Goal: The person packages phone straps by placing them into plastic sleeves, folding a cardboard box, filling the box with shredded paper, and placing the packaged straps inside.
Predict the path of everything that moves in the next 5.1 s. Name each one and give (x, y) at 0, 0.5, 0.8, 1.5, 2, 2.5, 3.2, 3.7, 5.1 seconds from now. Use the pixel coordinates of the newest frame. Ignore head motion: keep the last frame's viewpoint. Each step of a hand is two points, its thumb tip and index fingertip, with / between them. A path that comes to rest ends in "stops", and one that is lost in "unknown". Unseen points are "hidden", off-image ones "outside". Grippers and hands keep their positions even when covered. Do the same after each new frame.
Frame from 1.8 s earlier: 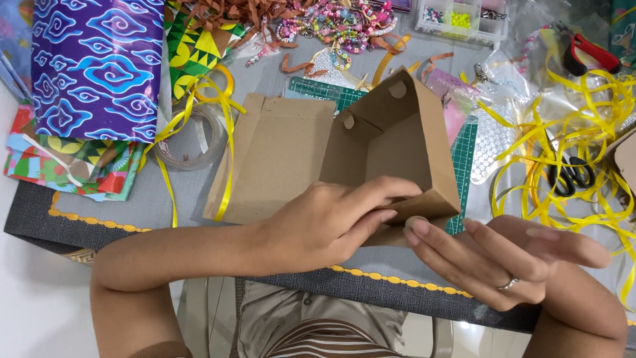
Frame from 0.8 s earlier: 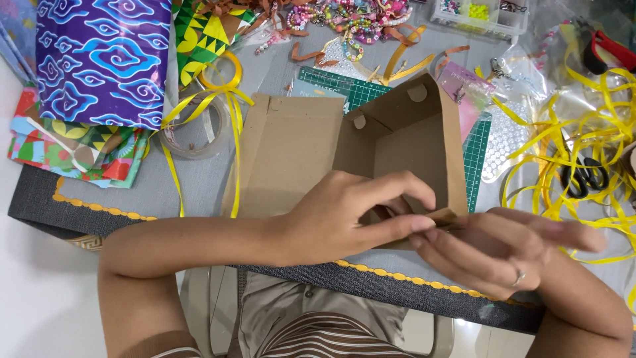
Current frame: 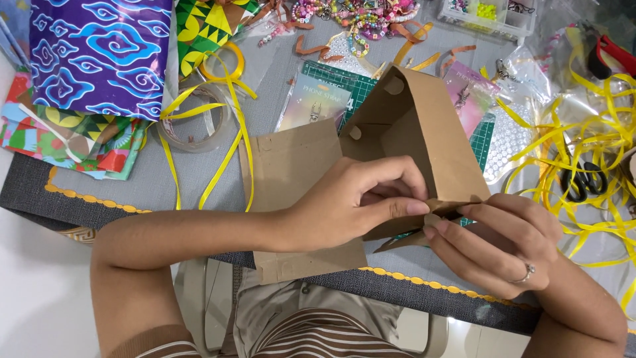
brown cardboard box with hinged lid: (373, 154) (370, 154) (371, 156) (372, 155) (377, 154) (376, 155) (369, 158) (374, 162) (386, 149)
left hand: (426, 210)/(417, 207) (424, 218)/(426, 204) (421, 210)/(424, 208) (420, 220)/(426, 191) (420, 212)/(432, 204) (418, 209)/(434, 201) (394, 222)/(376, 212) (360, 248)/(362, 216) (391, 201)/(381, 200)
right hand: (445, 223)/(429, 231) (437, 222)/(435, 231) (447, 227)/(437, 233) (434, 226)/(433, 232) (466, 217)/(451, 229) (439, 260)/(480, 212) (427, 222)/(424, 222) (432, 210)/(424, 221) (407, 238)/(405, 213)

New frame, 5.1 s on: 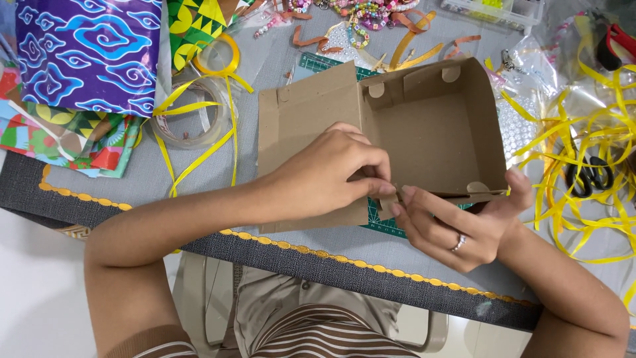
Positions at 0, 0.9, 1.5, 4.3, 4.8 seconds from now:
brown cardboard box with hinged lid: (388, 139) (382, 140) (393, 120) (461, 114) (461, 114)
left hand: (393, 193)/(383, 192) (361, 181)/(374, 196) (385, 167)/(393, 174) (197, 3)/outside (189, 76)/outside
right hand: (409, 230)/(407, 205) (390, 214)/(379, 203) (390, 206)/(391, 185) unknown

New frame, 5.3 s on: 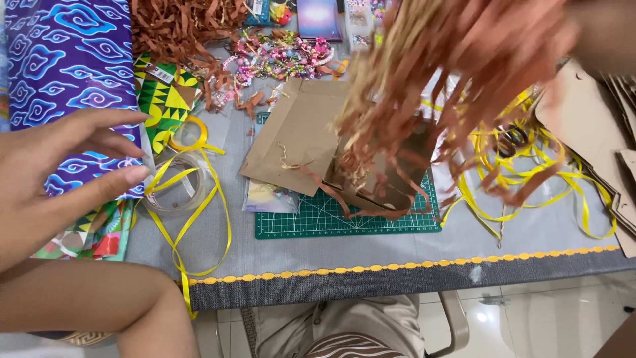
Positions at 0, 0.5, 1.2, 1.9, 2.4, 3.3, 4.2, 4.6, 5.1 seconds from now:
brown cardboard box with hinged lid: (333, 151) (333, 151) (326, 166) (326, 174) (325, 178) (328, 163) (328, 169) (330, 175) (333, 171)
bunch of brown and tan shredded paper: hidden (376, 174) (366, 209) (367, 207) (357, 208) (367, 204) (362, 213) (354, 212) (352, 218)
left hand: (142, 171)/(147, 117) (142, 180)/(148, 121) (336, 239)/(350, 216) (328, 249)/(330, 229) (340, 289)/(304, 292) (308, 211)/(324, 205) (333, 243)/(367, 186) (327, 290)/(341, 233) (307, 243)/(311, 239)

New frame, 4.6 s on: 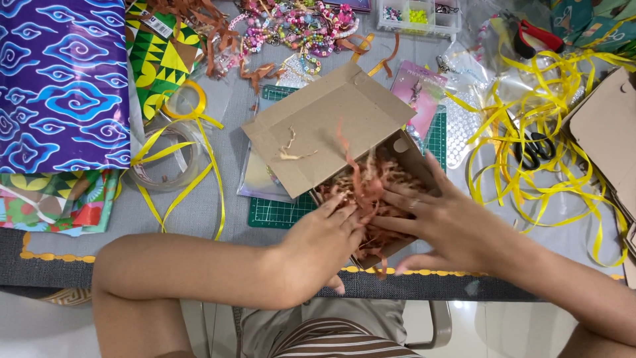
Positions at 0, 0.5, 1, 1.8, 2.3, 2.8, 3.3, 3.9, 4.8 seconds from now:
brown cardboard box with hinged lid: (353, 162) (359, 159) (360, 158) (358, 174) (364, 153) (369, 159) (368, 152) stops
bunch of brown and tan shredded paper: (373, 204) (371, 211) (373, 203) (363, 212) (385, 203) (374, 192) (366, 224) stops
blue and pink beaded phone strap in sleeve with pastel yellow card: (260, 171) (260, 171) (260, 171) (260, 171) (260, 171) (260, 171) (260, 171) (260, 171) (399, 206)
left hand: (335, 282)/(357, 225) (322, 233)/(327, 230) (266, 179)/(282, 189) (281, 141)/(287, 135) (350, 191)/(352, 202) (289, 172)/(296, 180) (274, 100)/(253, 87) (261, 90)/(256, 85) (398, 179)/(379, 176)
right hand: (395, 273)/(372, 218) (383, 211)/(367, 179) (365, 264)/(356, 269) (380, 248)/(353, 232) (411, 239)/(385, 194) (346, 253)/(322, 199) (439, 182)/(421, 156) (450, 105)/(446, 96) (409, 266)/(402, 180)

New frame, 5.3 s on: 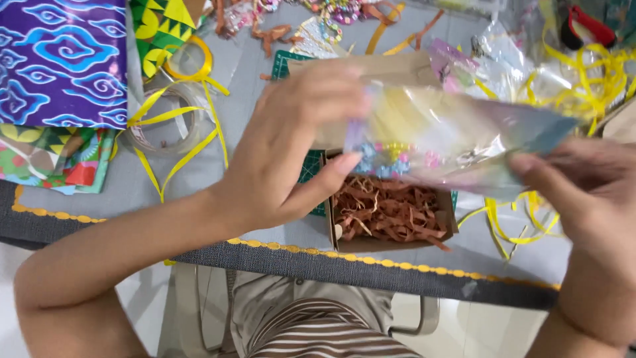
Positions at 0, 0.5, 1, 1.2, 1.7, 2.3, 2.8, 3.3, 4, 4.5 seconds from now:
brown cardboard box with hinged lid: (383, 164) (368, 152) (367, 166) (370, 170) (362, 165) (354, 159) (364, 157) (371, 154) (376, 145) (389, 140)
blue and pink beaded phone strap in sleeve with pastel yellow card: (452, 139) (397, 179) (408, 199) (402, 204) (393, 194) (381, 185) (389, 185) (415, 194) stops
left hand: (356, 158)/(369, 118) (331, 214)/(344, 212) (335, 252)/(334, 245) (332, 272)/(346, 245) (342, 259)/(345, 230) (344, 242)/(355, 242) (341, 224)/(344, 229) (338, 218)/(340, 222) (298, 143)/(286, 135) (332, 114)/(317, 111)
right hand: (506, 158)/(512, 158) (446, 187)/(457, 193) (453, 180)/(465, 191) (441, 191)/(440, 180) (413, 182)/(431, 151) (398, 224)/(388, 191) (424, 213)/(414, 195) (425, 259)/(416, 244) (458, 108)/(452, 97) (514, 138)/(553, 145)

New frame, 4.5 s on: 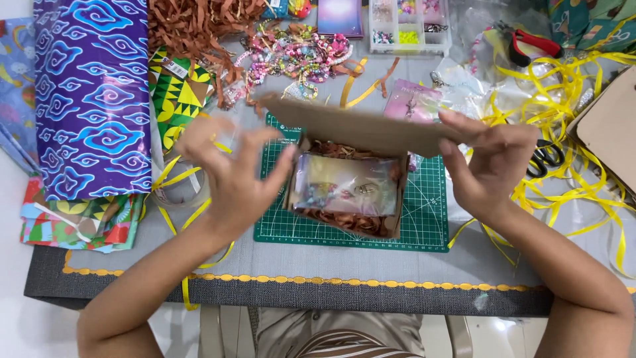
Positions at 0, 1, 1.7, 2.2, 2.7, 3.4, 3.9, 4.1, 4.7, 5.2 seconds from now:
brown cardboard box with hinged lid: (353, 164) (323, 189) (321, 193) (320, 193) (320, 192) (319, 189) (321, 191) (322, 191) (323, 187) (376, 183)
left hand: (292, 149)/(278, 148) (373, 226)/(359, 228) (385, 224)/(367, 230) (381, 225)/(364, 227) (377, 226)/(360, 224) (373, 227)/(359, 217) (371, 225)/(351, 236) (373, 230)/(354, 234) (368, 221)/(364, 199) (338, 213)/(296, 217)
right hand: (453, 146)/(484, 145) (412, 213)/(406, 212) (396, 231)/(396, 236) (392, 234)/(399, 241) (393, 235)/(405, 239) (385, 240)/(398, 239) (387, 241)/(399, 235) (394, 240)/(397, 234) (375, 240)/(398, 233) (513, 118)/(504, 144)

